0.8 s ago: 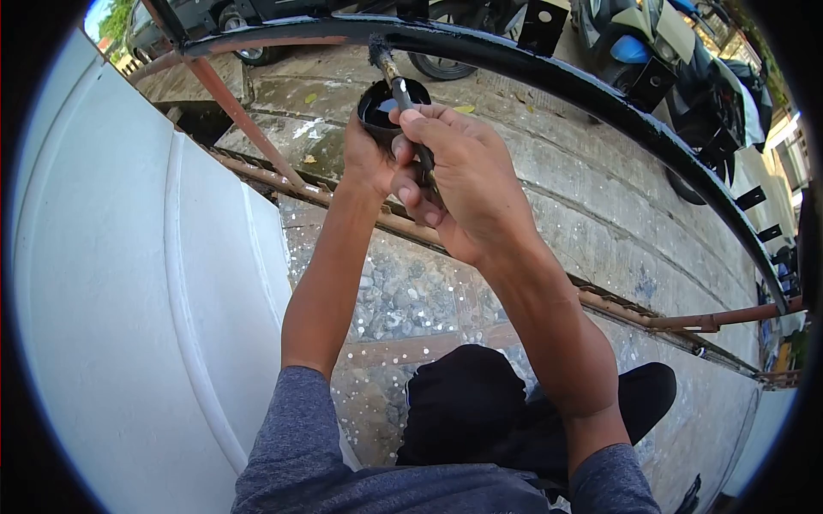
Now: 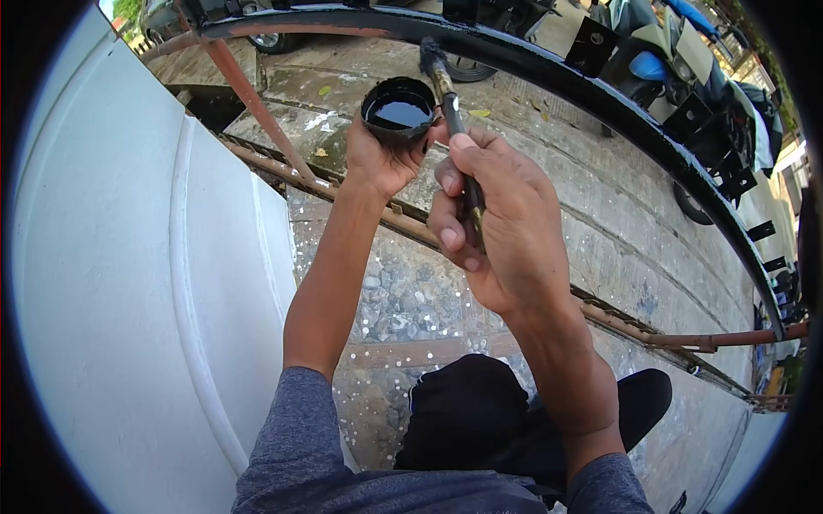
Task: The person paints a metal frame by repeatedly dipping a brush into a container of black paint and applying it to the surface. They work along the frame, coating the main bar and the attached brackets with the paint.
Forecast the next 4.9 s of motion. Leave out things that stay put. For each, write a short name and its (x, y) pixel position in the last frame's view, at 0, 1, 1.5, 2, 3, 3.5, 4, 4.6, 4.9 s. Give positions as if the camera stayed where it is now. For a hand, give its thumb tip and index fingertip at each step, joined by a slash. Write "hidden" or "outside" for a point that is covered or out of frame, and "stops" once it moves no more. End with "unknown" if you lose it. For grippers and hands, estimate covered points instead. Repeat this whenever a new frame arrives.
small black paint cup: (397, 112) (394, 118) (412, 123) (480, 126) (490, 137) (476, 138) (425, 112) (416, 111) (402, 90)
paintbrush with dark handle: (454, 118) (438, 106) (488, 113) (617, 183) (716, 234) (753, 216) outside (399, 11) (360, 23)
left hand: (370, 100)/(421, 100) (367, 104)/(415, 101) (385, 107)/(434, 106) (464, 111)/(509, 117) (477, 120)/(521, 125) (461, 120)/(506, 124) (384, 107)/(440, 99) (380, 108)/(431, 95) (366, 87)/(416, 74)
right hand: (465, 134)/(442, 142) (448, 125)/(442, 124) (498, 136)/(485, 128) (624, 216)/(607, 203) (723, 269)/(730, 248) (770, 235)/(770, 223) (534, 40)/(494, 6) outside outside

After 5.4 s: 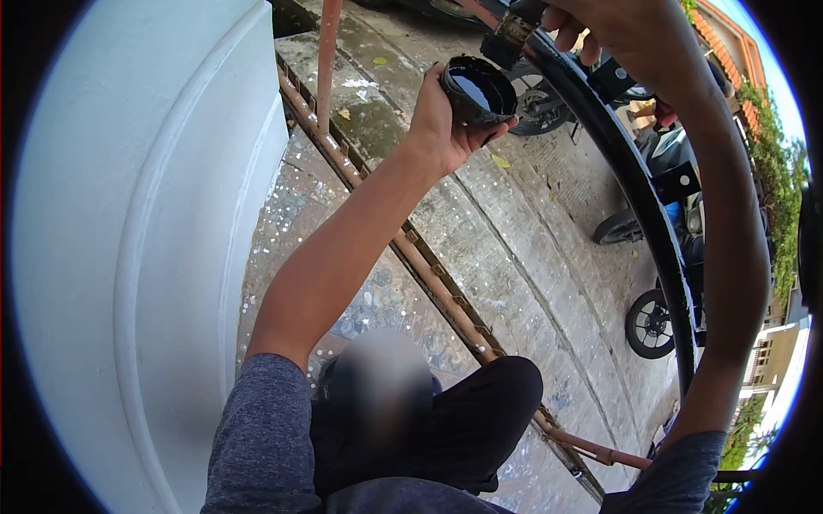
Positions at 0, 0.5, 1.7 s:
small black paint cup: (477, 93) (476, 96) (480, 75)
paintbrush with dark handle: (521, 19) (492, 35) (522, 18)
left hand: (438, 68)/(494, 85) (433, 66)/(489, 80) (444, 53)/(492, 68)
right hand: outside/(552, 9) (485, 26)/(515, 52) (522, 28)/(510, 15)

